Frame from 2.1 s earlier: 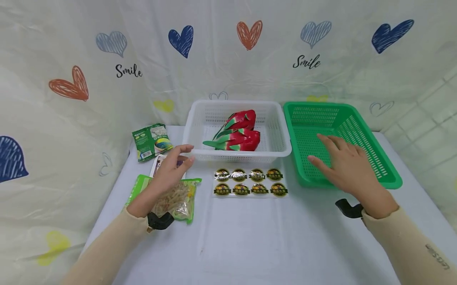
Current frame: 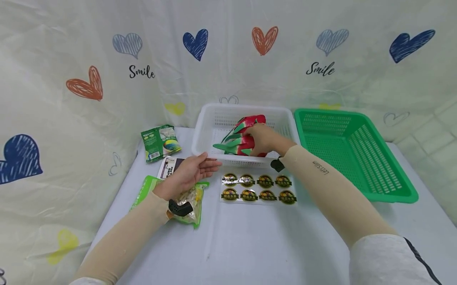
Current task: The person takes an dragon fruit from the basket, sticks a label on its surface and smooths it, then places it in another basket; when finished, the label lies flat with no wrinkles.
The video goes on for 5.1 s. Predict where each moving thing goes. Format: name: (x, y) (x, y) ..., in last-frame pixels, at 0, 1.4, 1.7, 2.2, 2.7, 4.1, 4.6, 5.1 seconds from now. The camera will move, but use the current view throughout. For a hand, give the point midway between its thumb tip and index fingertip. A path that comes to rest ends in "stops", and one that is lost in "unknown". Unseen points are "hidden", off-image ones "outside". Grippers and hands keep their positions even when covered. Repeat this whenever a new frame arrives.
red dragon fruit with green tips: (243, 145) (276, 153) (277, 177) (269, 229) (271, 235) (279, 237) stops
left hand: (218, 157) (217, 155) (217, 155) (217, 154) (218, 154) (229, 178) (234, 179) (237, 178)
right hand: (252, 146) (287, 153) (287, 178) (280, 230) (278, 235) (291, 193) (266, 185) (249, 177)

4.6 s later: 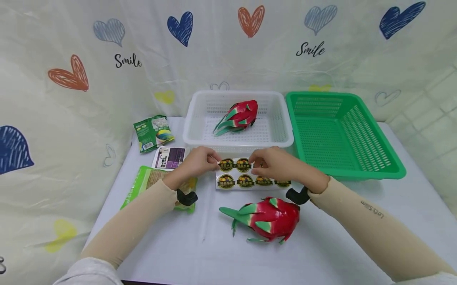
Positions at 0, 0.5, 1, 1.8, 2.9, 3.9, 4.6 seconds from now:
round black and gold label: (226, 165) (229, 165) (231, 165) (239, 166) (276, 197) (288, 217) (290, 217)
left hand: (226, 166) (229, 165) (231, 166) (224, 163) (274, 204) (281, 222) (281, 221)
right hand: (257, 169) (240, 163) (242, 162) (250, 161) (291, 200) (305, 220) (306, 220)

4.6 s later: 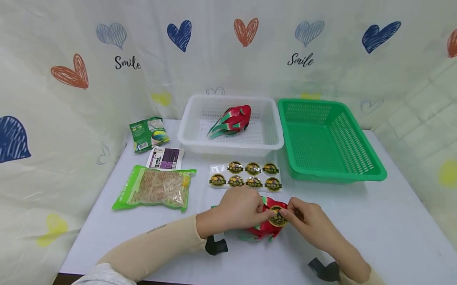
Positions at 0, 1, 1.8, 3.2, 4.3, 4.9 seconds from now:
red dragon fruit with green tips: (266, 220) (266, 220) (255, 218) (334, 185) (329, 139) (322, 140)
round black and gold label: (278, 216) (277, 216) (274, 219) (362, 180) (349, 130) (338, 133)
left hand: (269, 218) (270, 224) (276, 149) (289, 146) stops
right hand: (292, 217) (295, 222) (264, 217) (348, 179) (342, 132) (334, 135)

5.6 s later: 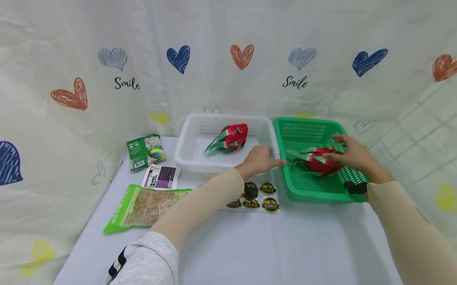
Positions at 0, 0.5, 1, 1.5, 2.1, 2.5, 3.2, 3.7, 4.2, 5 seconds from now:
red dragon fruit with green tips: (231, 138) (231, 138) (231, 138) (231, 138) (228, 139) (230, 143) (232, 143) (244, 138) (258, 151) (254, 227)
left hand: (286, 160) (245, 158) (201, 148) (191, 156) (208, 163) (212, 162) stops
right hand: (335, 146) (322, 148) (275, 136) (247, 132) (236, 132) (235, 136) (237, 136) (251, 129) (265, 142) (263, 219)

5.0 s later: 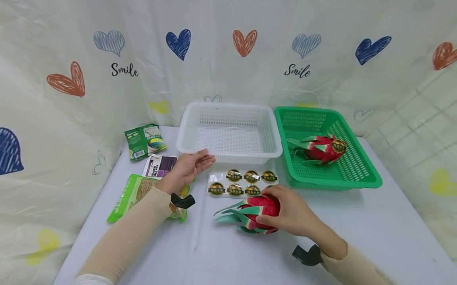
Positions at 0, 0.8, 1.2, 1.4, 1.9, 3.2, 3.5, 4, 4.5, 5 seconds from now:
red dragon fruit with green tips: (257, 215) (251, 220) (263, 223) stops
round black and gold label: (234, 175) (234, 175) (234, 175) (234, 175) (234, 175) (239, 176) (243, 176) (255, 185) (266, 202) (266, 204)
left hand: (214, 152) (214, 151) (225, 164) (229, 171) (232, 177) (233, 173) (231, 173) (244, 174) (264, 203) (263, 207)
right hand: (265, 207) (258, 213) (267, 202) (274, 192) (264, 180) (248, 172) (253, 172) (267, 181) (275, 195) (282, 207)

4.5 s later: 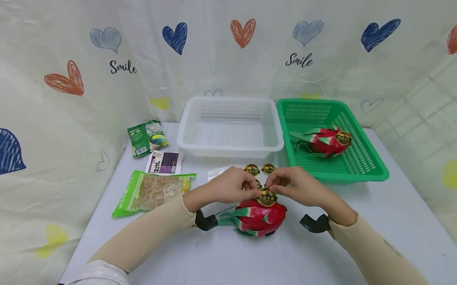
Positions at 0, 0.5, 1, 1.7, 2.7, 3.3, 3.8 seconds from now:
round black and gold label: (266, 197) (266, 200) (267, 206) (271, 211) (270, 209) (270, 215) (269, 215)
left hand: (264, 198) (262, 202) (261, 208) (263, 214) stops
right hand: (275, 190) (282, 202) (282, 207) (278, 205) (282, 211) (278, 207) (280, 211)

